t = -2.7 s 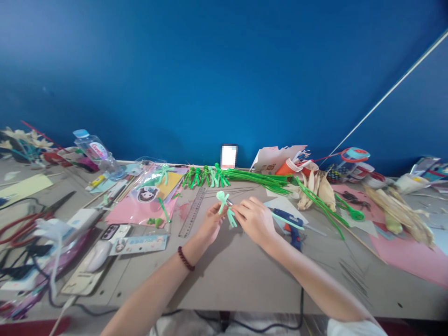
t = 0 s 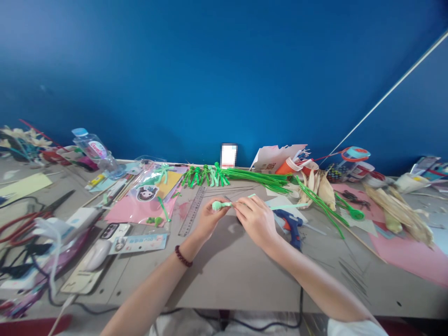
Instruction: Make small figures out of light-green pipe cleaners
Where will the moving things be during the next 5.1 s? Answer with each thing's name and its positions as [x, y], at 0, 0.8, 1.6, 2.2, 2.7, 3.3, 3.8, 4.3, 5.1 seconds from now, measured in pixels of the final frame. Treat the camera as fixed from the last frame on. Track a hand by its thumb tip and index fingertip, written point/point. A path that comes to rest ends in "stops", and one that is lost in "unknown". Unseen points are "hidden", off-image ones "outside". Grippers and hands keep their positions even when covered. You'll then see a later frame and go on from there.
light-green pipe cleaner figure: [227, 204] [227, 204] [262, 183] [258, 194] [234, 213] stops
left hand: [229, 208]/[227, 205] [231, 208]/[230, 207] [200, 192]/[200, 189] [222, 200]/[225, 195] [230, 206]/[232, 213] [231, 209]/[234, 212] [234, 210]/[236, 213] [232, 214]/[236, 213] [234, 211]/[236, 210]
right hand: [239, 206]/[234, 207] [237, 206]/[233, 209] [270, 188]/[264, 184] [263, 197]/[258, 192] [238, 215]/[231, 218] [234, 214]/[232, 217] [236, 216]/[235, 219] [233, 218]/[233, 225] [238, 216]/[233, 216]

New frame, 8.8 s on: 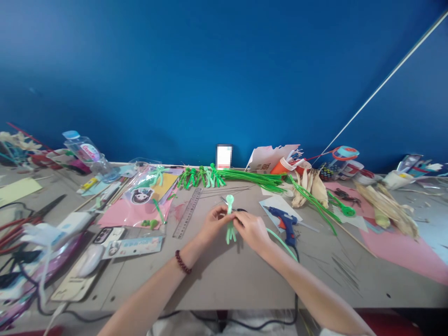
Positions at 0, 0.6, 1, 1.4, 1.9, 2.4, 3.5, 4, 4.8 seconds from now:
left hand: [234, 215]/[232, 213] [229, 211]/[232, 213] [230, 211]/[231, 213] [230, 212]/[232, 213] [230, 212]/[233, 213] [229, 212]/[231, 212] [231, 213]/[232, 213] [231, 212]/[232, 211] [220, 206]/[226, 207]

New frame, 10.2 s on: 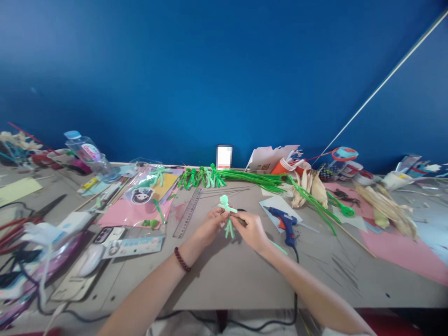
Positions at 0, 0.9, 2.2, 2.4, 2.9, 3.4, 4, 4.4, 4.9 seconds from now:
light-green pipe cleaner figure: [228, 214] [230, 214] [234, 208] [234, 210] [235, 208] [234, 210] [226, 212] [223, 208] [216, 202]
left hand: [230, 212]/[233, 210] [231, 212]/[235, 213] [236, 215]/[235, 211] [234, 212]/[236, 210] [233, 212]/[234, 216] [234, 214]/[234, 216] [230, 209]/[231, 215] [224, 206]/[226, 209] [217, 200]/[217, 203]
right hand: [232, 218]/[228, 220] [233, 217]/[230, 225] [235, 213]/[232, 218] [236, 211]/[233, 219] [237, 212]/[236, 220] [237, 211]/[236, 222] [234, 215]/[229, 217] [235, 208]/[230, 208] [240, 218]/[235, 216]

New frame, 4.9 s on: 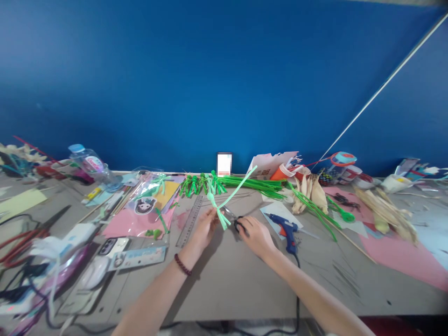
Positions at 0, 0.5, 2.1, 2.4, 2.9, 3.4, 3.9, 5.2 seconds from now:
light-green pipe cleaner figure: [218, 211] [220, 211] [217, 210] [215, 208] [222, 213] [224, 215] stops
left hand: [219, 209]/[219, 212] [222, 212]/[220, 211] [220, 211]/[218, 208] [218, 211]/[216, 206] [224, 215]/[223, 211] [226, 216]/[222, 218] stops
right hand: [242, 227]/[237, 224] [243, 225]/[242, 223] [237, 234]/[240, 226] [238, 232]/[242, 225] [237, 231]/[242, 226] [244, 229]/[242, 225] [246, 229]/[246, 231] [239, 233]/[247, 239]

